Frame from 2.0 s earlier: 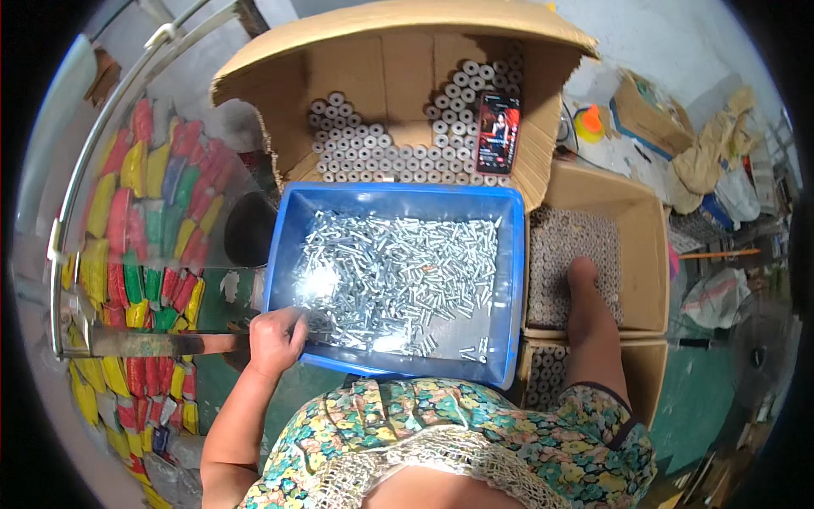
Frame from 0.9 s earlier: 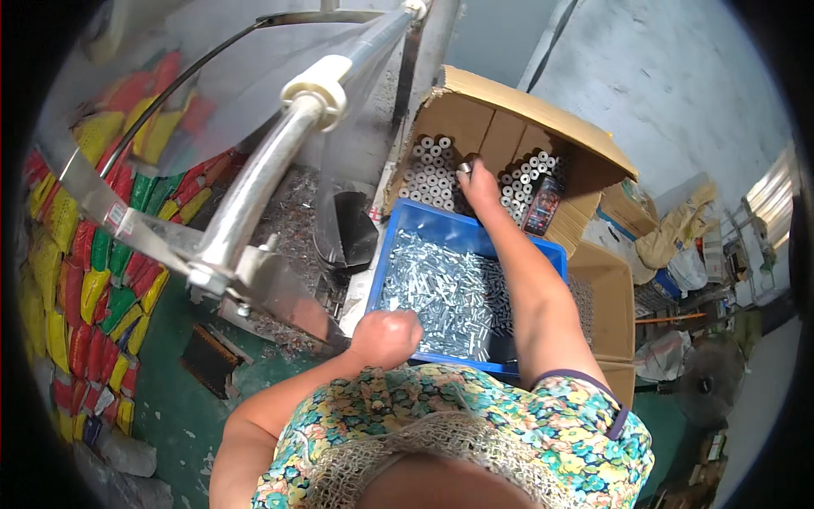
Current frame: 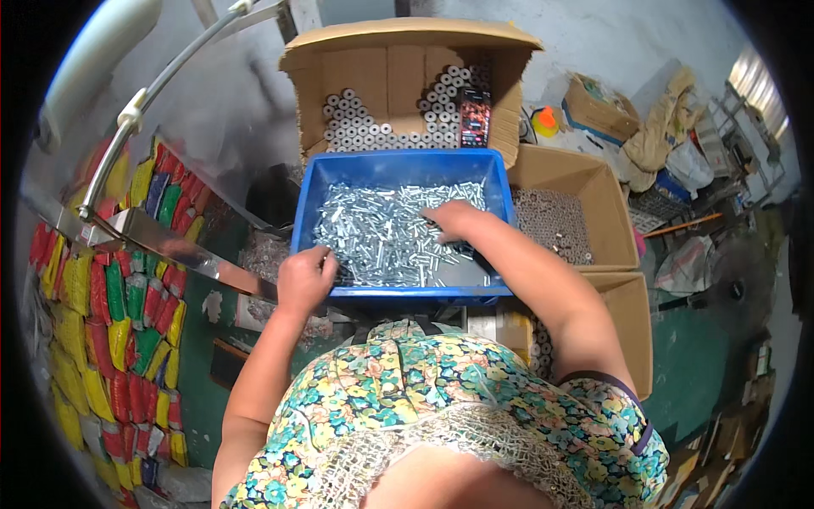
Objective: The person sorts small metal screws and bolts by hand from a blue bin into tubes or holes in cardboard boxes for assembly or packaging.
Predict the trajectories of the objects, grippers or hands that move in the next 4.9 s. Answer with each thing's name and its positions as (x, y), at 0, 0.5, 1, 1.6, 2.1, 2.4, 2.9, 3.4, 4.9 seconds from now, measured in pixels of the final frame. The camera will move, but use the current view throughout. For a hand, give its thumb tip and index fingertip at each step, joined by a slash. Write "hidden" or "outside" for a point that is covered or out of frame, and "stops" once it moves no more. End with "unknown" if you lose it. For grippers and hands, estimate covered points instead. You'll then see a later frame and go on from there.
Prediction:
handful of silver screws: hidden (441, 162) (479, 160) (579, 247) (548, 216) (436, 138) hidden hidden hidden
handful of metal cylinders: hidden hidden hidden hidden hidden hidden hidden (496, 146) (588, 290)
left hand: (331, 255)/(327, 256) (324, 195)/(321, 196) (368, 196)/(359, 200) (532, 273)/(526, 271) (499, 280)/(492, 279) (478, 260)/(468, 265) (246, 327)/(245, 328) (240, 358)/(239, 356) (332, 310)/(326, 316)
right hand: (443, 242)/(430, 218) (450, 178)/(441, 171) (472, 152)/(470, 155) (571, 248)/(576, 247) (545, 215)/(543, 222) (444, 146)/(436, 139) (476, 106)/(469, 108) (491, 160)/(492, 150) (581, 277)/(581, 281)

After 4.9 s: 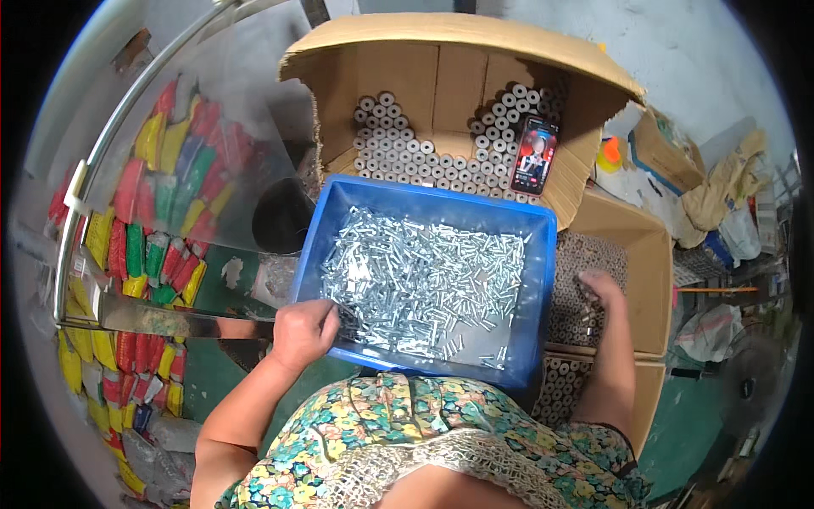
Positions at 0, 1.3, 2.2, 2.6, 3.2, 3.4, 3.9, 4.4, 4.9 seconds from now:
handful of silver screws: hidden hidden hidden (500, 253) (535, 236) (505, 227) (486, 159) hidden hidden
left hand: (333, 310)/(327, 317) (498, 273)/(487, 273) (454, 243)/(446, 238) (456, 240)/(446, 237) (466, 266)/(462, 264) (469, 266)/(466, 265) (462, 262)/(453, 264) (453, 241)/(445, 234) (443, 239)/(433, 233)
right hand: (580, 277)/(580, 282) (494, 139)/(501, 127) (517, 259)/(513, 251) (503, 264)/(503, 261) (537, 232)/(535, 240) (501, 195)/(496, 204) (493, 158)/(488, 147) (583, 399)/(577, 399) (544, 395)/(550, 397)

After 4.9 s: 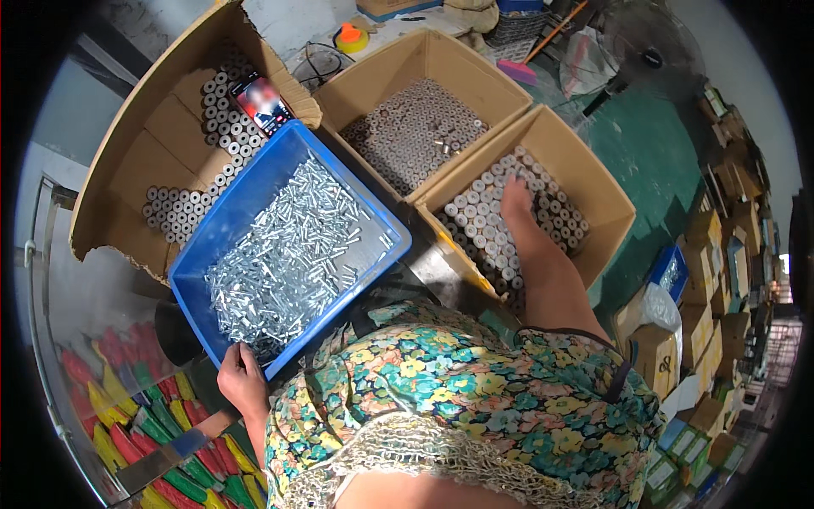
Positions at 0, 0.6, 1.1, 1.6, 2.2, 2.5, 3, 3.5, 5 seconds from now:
handful of metal cylinders: hidden hidden hidden (405, 94) (163, 193) (144, 228) hidden hidden hidden
left hand: (241, 345)/(239, 347) (239, 357)/(243, 361) (242, 367)/(244, 368) (248, 357)/(252, 367) (256, 346)/(259, 356) (258, 353)/(260, 363) (251, 346)/(254, 354) (243, 346)/(244, 351) (255, 343)/(259, 351)
right hand: (509, 187)/(515, 178) (432, 107)/(432, 108) (425, 132)/(426, 132) (387, 79)/(384, 87) (154, 181)/(155, 171) (149, 235)/(141, 218) (189, 298)/(177, 286) (333, 238)/(309, 231) (227, 252)/(240, 245)

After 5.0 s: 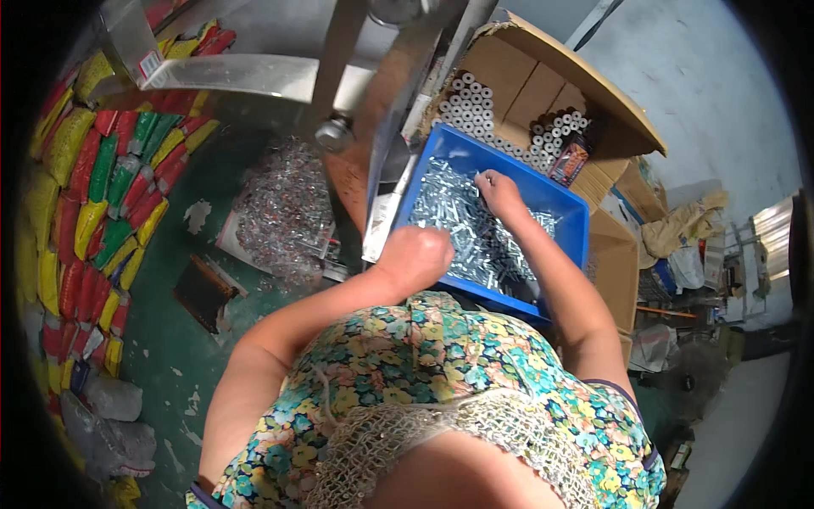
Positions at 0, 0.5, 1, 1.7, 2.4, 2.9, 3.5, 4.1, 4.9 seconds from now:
handful of metal cylinders: hidden hidden hidden (581, 352) hidden hidden (565, 144) (549, 145) hidden
left hand: (445, 245)/(435, 251) (440, 244)/(430, 247) (432, 227)/(422, 222) (426, 228)/(416, 228) (425, 236)/(414, 241) (440, 235)/(429, 240) (447, 243)/(433, 248) (439, 245)/(430, 252) (445, 232)/(431, 235)
right hand: (473, 175)/(478, 184) (464, 159)/(454, 153) (609, 345)/(603, 344) (584, 347)/(581, 344) (578, 300)/(582, 301) (584, 315)/(588, 314) (573, 136)/(572, 135) (549, 141)/(553, 142) (526, 241)/(527, 227)

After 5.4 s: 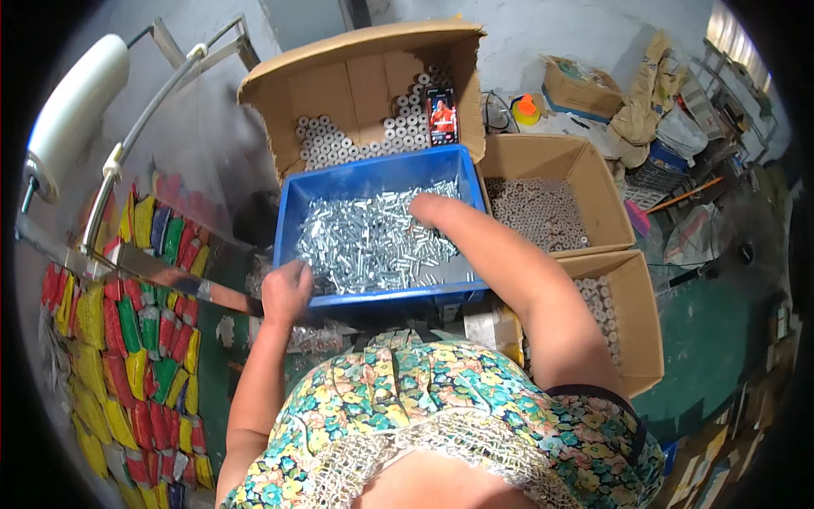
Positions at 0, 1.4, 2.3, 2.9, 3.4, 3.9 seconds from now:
left hand: (307, 267)/(303, 273) (332, 272)/(335, 278) (303, 267)/(301, 271) (305, 263)/(301, 264) (289, 270)/(285, 275) (293, 273)/(289, 279)
right hand: (426, 217)/(422, 216) (387, 185)/(396, 180) (584, 228)/(577, 225) (576, 332)/(582, 330) (551, 217)/(549, 218) (576, 260)/(578, 260)

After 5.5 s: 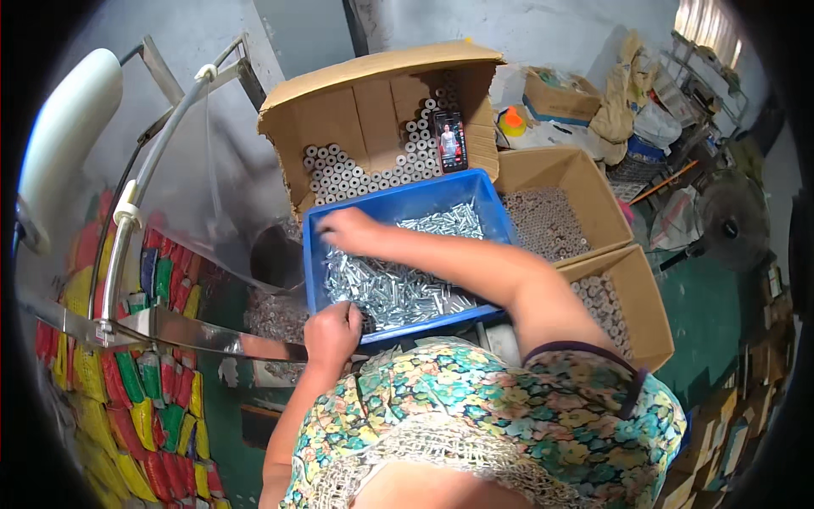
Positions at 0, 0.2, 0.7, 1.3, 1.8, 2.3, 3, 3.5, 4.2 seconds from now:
left hand: (354, 308)/(348, 317) (348, 302)/(340, 312) (344, 302)/(337, 311) (355, 298)/(349, 301) (323, 440)/(325, 441) (342, 453)/(346, 452) (304, 438)/(308, 436) (346, 469)/(345, 468) (344, 353)/(345, 343)
right hand: (324, 239)/(317, 231) (421, 240)/(419, 236) (432, 240)/(431, 234) (423, 251)/(414, 239) (425, 262)/(426, 252) (431, 252)/(433, 243) (429, 252)/(431, 242) (417, 265)/(421, 256) (443, 254)/(424, 230)

